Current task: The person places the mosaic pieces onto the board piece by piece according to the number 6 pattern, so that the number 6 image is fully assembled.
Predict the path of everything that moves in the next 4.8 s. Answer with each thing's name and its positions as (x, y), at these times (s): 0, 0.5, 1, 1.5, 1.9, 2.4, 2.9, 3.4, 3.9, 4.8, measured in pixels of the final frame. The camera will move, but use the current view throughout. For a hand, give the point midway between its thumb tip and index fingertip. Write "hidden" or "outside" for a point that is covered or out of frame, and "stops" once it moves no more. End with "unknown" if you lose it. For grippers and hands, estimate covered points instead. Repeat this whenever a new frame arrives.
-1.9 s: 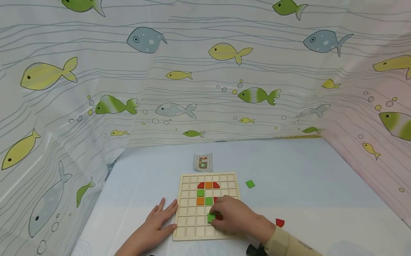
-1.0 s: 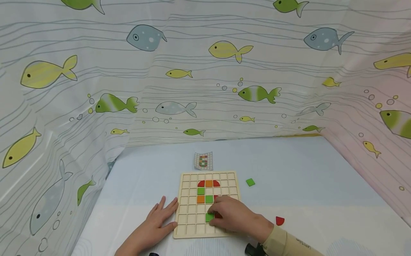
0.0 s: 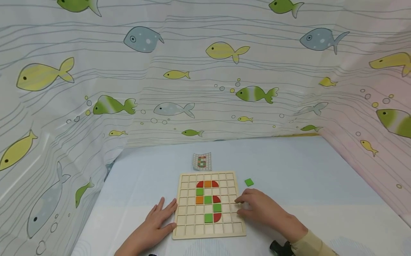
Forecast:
red quarter-circle mosaic tile: (278, 220) (278, 220) (278, 220) (275, 218) (275, 220) (262, 211) (239, 205) (219, 206) (206, 209) (199, 216)
right hand: (234, 210) (258, 211) (273, 217) (269, 221) (271, 223) (260, 215) (237, 209) (217, 209) (203, 213) (195, 221)

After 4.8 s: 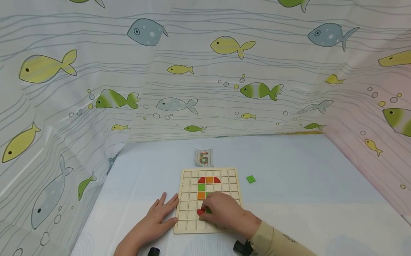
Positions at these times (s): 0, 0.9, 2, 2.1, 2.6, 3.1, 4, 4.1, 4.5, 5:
green square mosaic tile: (251, 179) (251, 179) (251, 179) (252, 179) (252, 179) (252, 183) (245, 187) (242, 188) (230, 194) (215, 198)
right hand: (197, 217) (201, 215) (245, 186) (246, 185) (248, 181) (248, 184) (241, 189) (238, 190) (225, 196) (210, 200)

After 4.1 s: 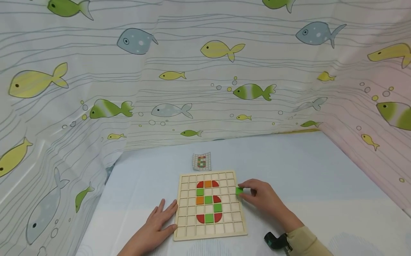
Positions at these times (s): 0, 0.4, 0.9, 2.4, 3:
green square mosaic tile: (240, 191) (227, 197) (213, 202) (199, 209) (199, 209)
right hand: (235, 192) (223, 199) (207, 204) (193, 210) (193, 210)

